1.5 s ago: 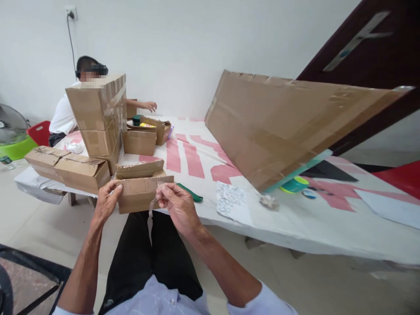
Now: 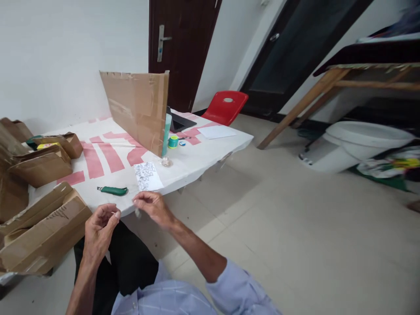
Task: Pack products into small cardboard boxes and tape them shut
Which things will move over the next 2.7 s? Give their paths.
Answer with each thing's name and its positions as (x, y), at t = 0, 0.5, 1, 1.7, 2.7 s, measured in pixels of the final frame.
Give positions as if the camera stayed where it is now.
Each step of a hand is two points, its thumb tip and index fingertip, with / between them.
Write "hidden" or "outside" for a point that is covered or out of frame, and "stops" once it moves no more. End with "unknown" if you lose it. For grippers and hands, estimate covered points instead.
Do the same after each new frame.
crumpled ball of tape: (167, 163) (166, 162) (167, 162) (120, 212) (65, 291)
left hand: (120, 213)/(116, 211) (122, 226)/(119, 224) (121, 227)/(118, 225) (126, 227)/(120, 204) (16, 300)/(53, 287)
right hand: (134, 200)/(134, 201) (167, 160)/(167, 162) (166, 164)/(170, 162) (117, 223)/(118, 214) outside/(69, 312)

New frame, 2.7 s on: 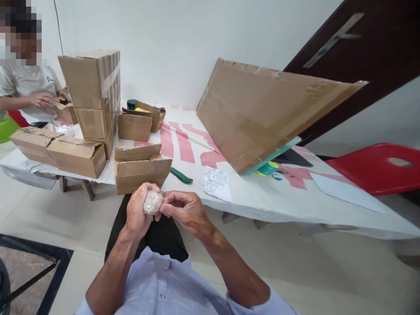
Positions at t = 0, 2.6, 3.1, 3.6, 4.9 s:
crumpled ball of tape: (152, 203) (155, 219) (148, 221) (156, 224) (161, 221)
left hand: (148, 183)/(157, 194) (158, 217)/(162, 209) (161, 220)/(162, 215) (172, 252)/(157, 202) (154, 200)/(166, 214)
right hand: (157, 207)/(164, 215) (160, 232)/(148, 215) (157, 241)/(145, 218) (157, 224)/(145, 223) (169, 219)/(153, 219)

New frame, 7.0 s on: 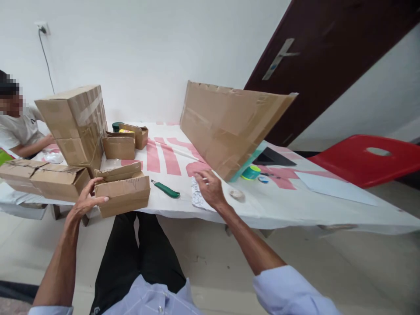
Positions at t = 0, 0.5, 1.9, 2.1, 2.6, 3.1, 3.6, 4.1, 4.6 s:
strip of used clear tape: hidden hidden (162, 151) (214, 169) (239, 181) (240, 182) (194, 210) (196, 215) hidden
right hand: (196, 175)/(192, 175) (117, 169)/(125, 173) (162, 152)/(166, 159) (219, 161)/(222, 169) (243, 181)/(249, 185) (239, 179)/(241, 186) (197, 209)/(199, 216) (211, 207)/(193, 209) (209, 223)/(198, 227)

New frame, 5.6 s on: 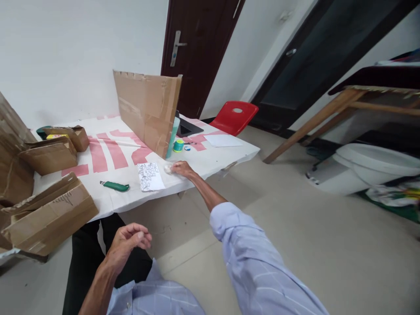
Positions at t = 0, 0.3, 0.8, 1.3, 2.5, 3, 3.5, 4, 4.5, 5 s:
crumpled ball of tape: (169, 169) (164, 174) (164, 172) (111, 232) (73, 242) (66, 245) (58, 250) (72, 254) (85, 248) (114, 234)
left hand: (144, 231)/(147, 233) (139, 225)/(138, 222) (129, 218)/(130, 215) (105, 230)/(110, 209) (84, 252)/(72, 230) (76, 247)/(66, 236) (64, 252)/(57, 234) (66, 253)/(83, 234) (76, 244)/(97, 246) (107, 232)/(126, 221)
right hand: (169, 169)/(173, 171) (165, 174)/(167, 175) (162, 176)/(167, 179) (119, 223)/(123, 227) (86, 255)/(91, 262) (78, 257)/(78, 262) (78, 256)/(86, 264) (76, 256)/(98, 246) (80, 261)/(86, 240) (119, 236)/(117, 224)

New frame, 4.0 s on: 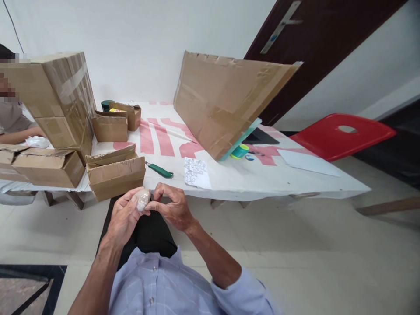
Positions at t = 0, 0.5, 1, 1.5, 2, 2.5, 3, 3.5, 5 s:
small open cardboard box: (115, 174) (115, 174) (115, 174) (115, 174) (115, 174) (115, 177) (117, 178) (115, 178) (128, 174)
crumpled ball of tape: (142, 199) (148, 200) (169, 200) (235, 164) (223, 168) (223, 172) stops
pink and white soft packet: hidden hidden hidden hidden hidden (119, 176) (115, 179) (115, 179) (113, 137)
left hand: (138, 197)/(144, 190) (142, 195)/(151, 204) (165, 196)/(175, 196) (145, 201)/(146, 196) (80, 174)/(83, 172) (100, 191)/(94, 164) (105, 198)/(94, 163) (104, 198)/(91, 163) (99, 133)/(101, 132)
right hand: (142, 203)/(156, 204) (146, 208)/(144, 196) (176, 203)/(171, 194) (233, 163)/(230, 161) (214, 161)/(209, 160) (134, 186)/(130, 185) (121, 178)/(119, 174) (123, 183)/(120, 177) (127, 134)/(123, 132)

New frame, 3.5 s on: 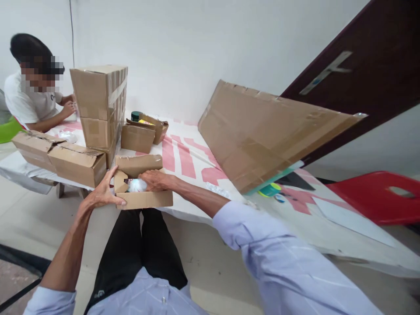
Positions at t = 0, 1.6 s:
small open cardboard box: (142, 186) (156, 184)
pink and white soft packet: (137, 186) (152, 144)
left hand: (126, 203)/(118, 164) (141, 138)/(138, 137)
right hand: (144, 191)/(141, 184) (167, 145)/(159, 141)

